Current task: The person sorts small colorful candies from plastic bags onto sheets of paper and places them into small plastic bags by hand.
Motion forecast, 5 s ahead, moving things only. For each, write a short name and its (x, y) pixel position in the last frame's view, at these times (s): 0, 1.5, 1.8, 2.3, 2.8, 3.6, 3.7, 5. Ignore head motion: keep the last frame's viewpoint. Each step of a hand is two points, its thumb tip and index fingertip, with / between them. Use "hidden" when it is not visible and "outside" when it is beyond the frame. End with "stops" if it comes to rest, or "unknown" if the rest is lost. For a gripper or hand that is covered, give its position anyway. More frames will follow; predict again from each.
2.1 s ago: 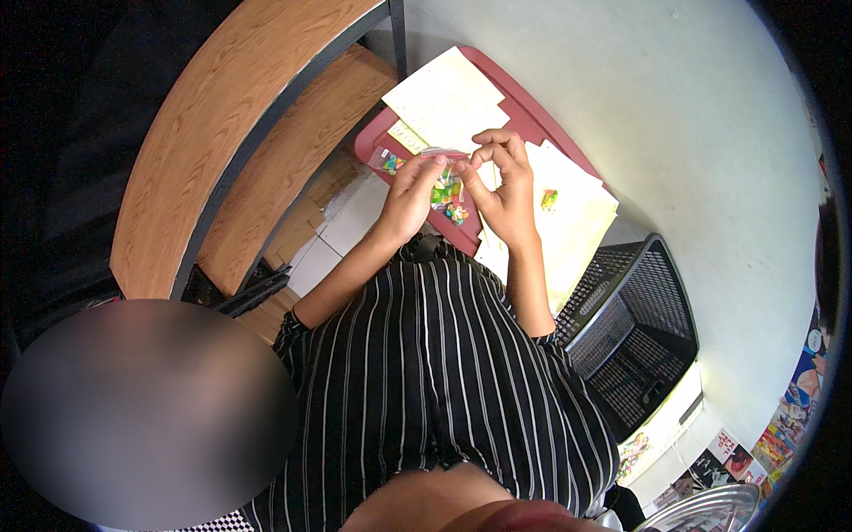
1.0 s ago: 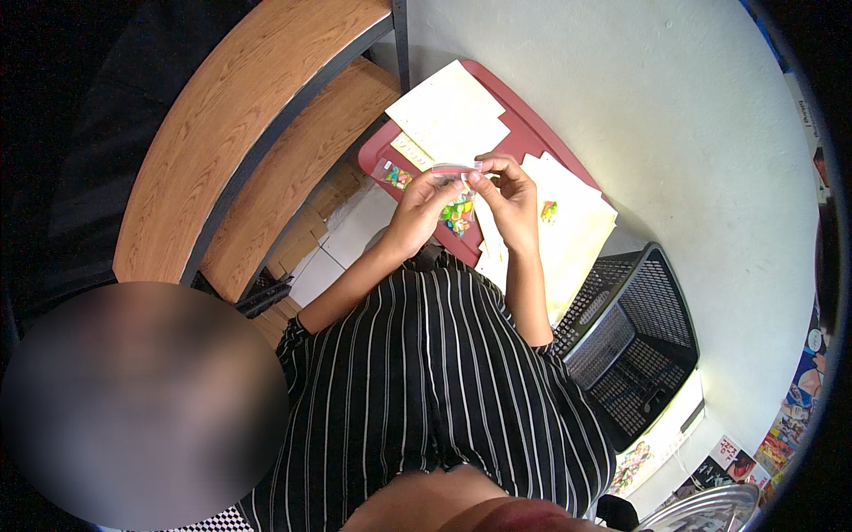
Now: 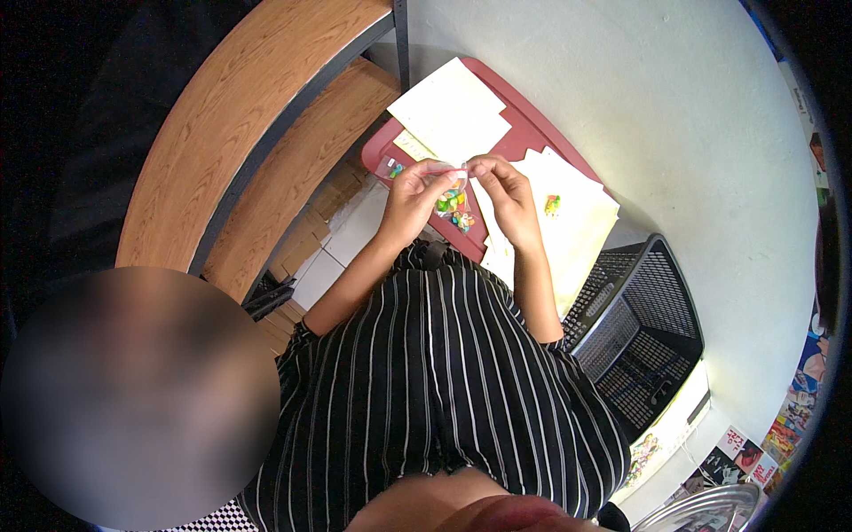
small zip bag of colorful candies: (449, 197) (398, 177) (399, 173) stops
small zip bag of colorful candies: (552, 205) (552, 202) (552, 200) (486, 170) (408, 204) stops
pale yellow label sheet: (568, 237) (568, 237) (568, 237) (568, 237) (568, 237) (568, 237) (571, 206) (576, 166)
left hand: (453, 176)/(459, 173) (385, 169)/(380, 171) (386, 163)/(380, 160) (439, 170)/(434, 159) (403, 189)/(408, 186) (405, 196)/(409, 196) stops
right hand: (467, 176)/(467, 171) (536, 204)/(560, 195) (542, 203)/(563, 195) (476, 179)/(498, 160) (482, 162)/(486, 157) (515, 184)/(514, 156) (513, 183)/(512, 154) (623, 177)/(625, 174)

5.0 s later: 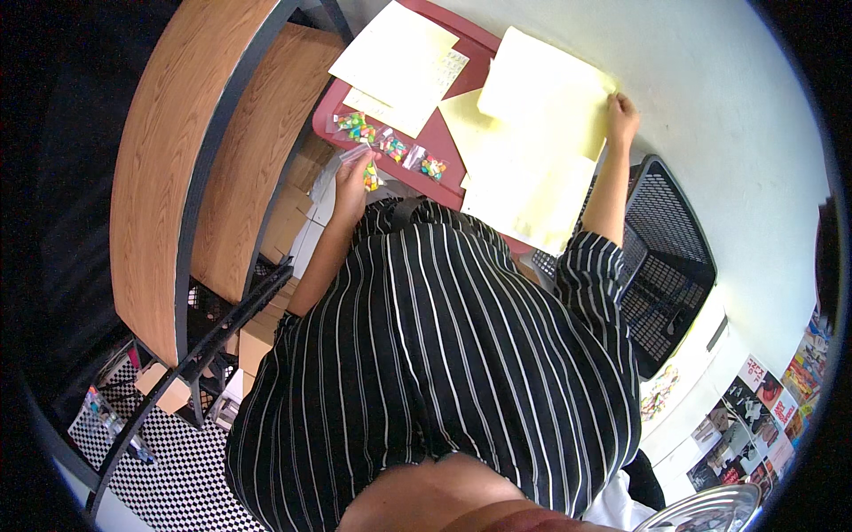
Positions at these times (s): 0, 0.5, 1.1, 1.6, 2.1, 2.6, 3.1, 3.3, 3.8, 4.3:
pale yellow label sheet: (549, 90) (555, 131) (546, 126) stops
right hand: (607, 97)/(609, 94) (589, 156)/(588, 155) (529, 180)/(535, 174) (539, 173)/(541, 165) (536, 169)/(536, 165) (538, 171)/(537, 167) (537, 168)/(538, 165) (537, 169)/(538, 166) stops

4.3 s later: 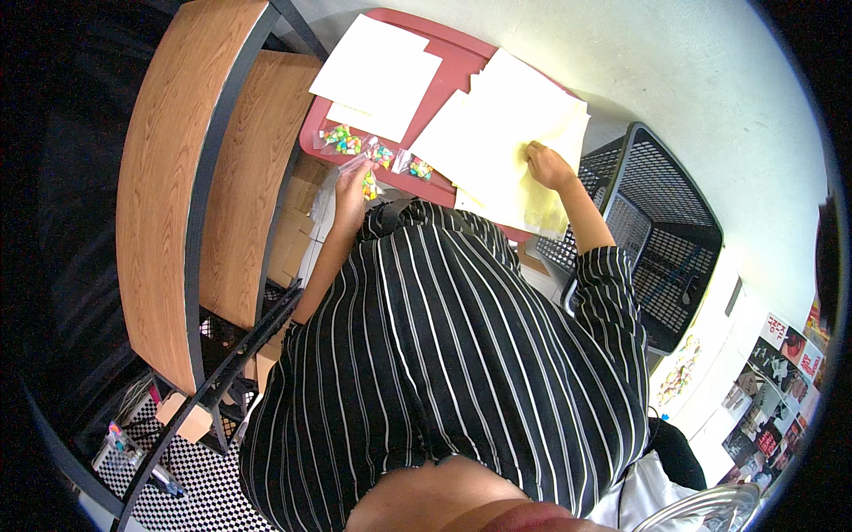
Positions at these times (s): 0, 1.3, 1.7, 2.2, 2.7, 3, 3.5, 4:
small zip bag of colorful candies: (366, 180) (403, 113) (400, 120) (422, 139) (423, 160) (409, 158) (441, 172) (446, 182)
left hand: (367, 162)/(374, 162) (434, 113)/(426, 99) (427, 115)/(418, 110) (445, 139)/(437, 132) (445, 164)/(437, 160) (427, 156)/(428, 152) (443, 175)/(448, 162) (445, 186)/(456, 168)
right hand: (531, 158)/(531, 157) (459, 115)/(443, 106) (445, 128)/(435, 122) (458, 148)/(460, 142) (500, 168)/(501, 166) (543, 154)/(548, 159) (517, 173)/(518, 177) (518, 167)/(522, 173)

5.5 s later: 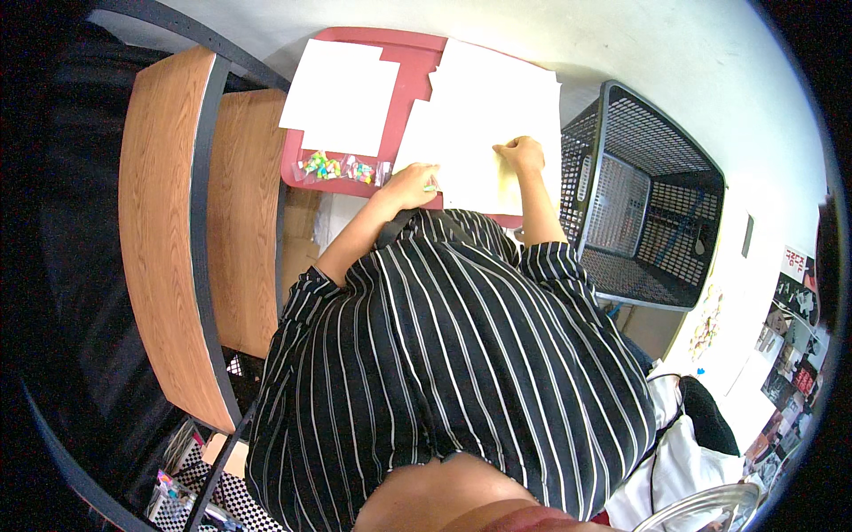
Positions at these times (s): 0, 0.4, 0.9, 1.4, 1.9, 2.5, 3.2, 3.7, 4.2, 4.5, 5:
small zip bag of colorful candies: (430, 185) (430, 182) (433, 181) (433, 182) (419, 119) (349, 124) (362, 136) (364, 137) (369, 138) (369, 139) (376, 136)
left hand: (434, 191)/(438, 166) (436, 191)/(439, 165) (435, 190)/(439, 164) (436, 191)/(440, 167) (442, 126)/(432, 114) (377, 117)/(357, 103) (353, 117)/(364, 109) (347, 118)/(367, 115) (352, 120)/(371, 116) (352, 120)/(370, 114) (380, 129)/(384, 114)
right hand: (495, 148)/(509, 151) (483, 158)/(487, 151) (487, 154)/(487, 153) (489, 151)/(490, 152) (467, 116)/(473, 114) (389, 123)/(395, 118) (379, 114)/(383, 111) (373, 119)/(380, 111) (377, 118)/(384, 110) (379, 118)/(385, 107) (388, 119)/(386, 113)

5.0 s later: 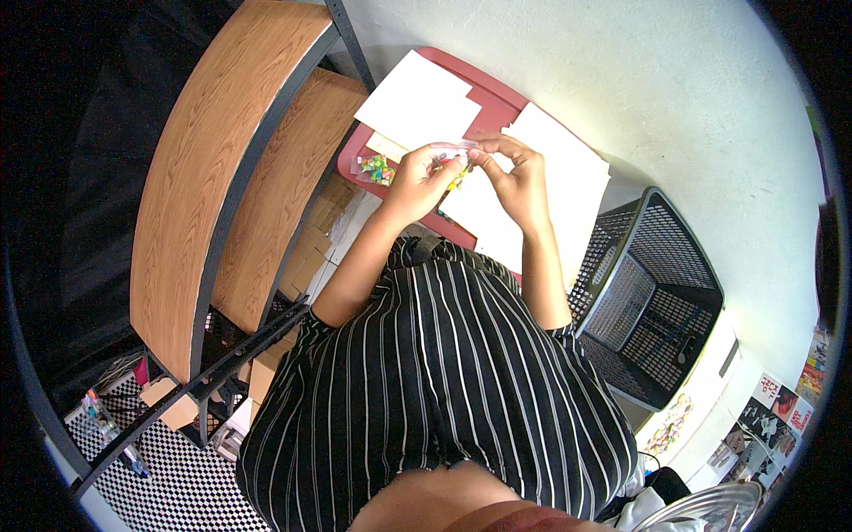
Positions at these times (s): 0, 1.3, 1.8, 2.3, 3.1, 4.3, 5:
small zip bag of colorful candies: (455, 166) (443, 180) (398, 195) (384, 177) stops
left hand: (461, 161)/(467, 149) (446, 171)/(448, 168) (386, 190)/(386, 190) (373, 171)/(367, 172) (397, 190)/(392, 174) (460, 243)/(471, 227) (381, 177)/(359, 173)
right hand: (473, 156)/(472, 150) (458, 168)/(460, 167) (458, 205)/(458, 185) (542, 237)/(540, 225) (526, 232)/(526, 227) (503, 241)/(506, 239) (435, 198)/(438, 188)

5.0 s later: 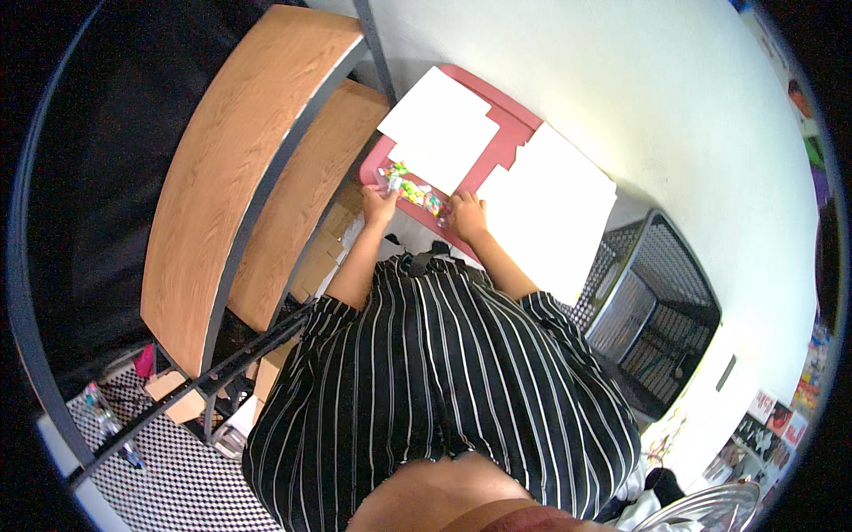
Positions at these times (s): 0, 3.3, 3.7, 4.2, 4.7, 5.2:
small zip bag of colorful candies: (406, 189) (264, 39) (257, 40) stops
right hand: (451, 212)/(453, 202) (270, 50)/(259, 35) (262, 48)/(252, 34) (272, 40)/(267, 33) (274, 38)/(274, 30) (291, 34)/(289, 20)

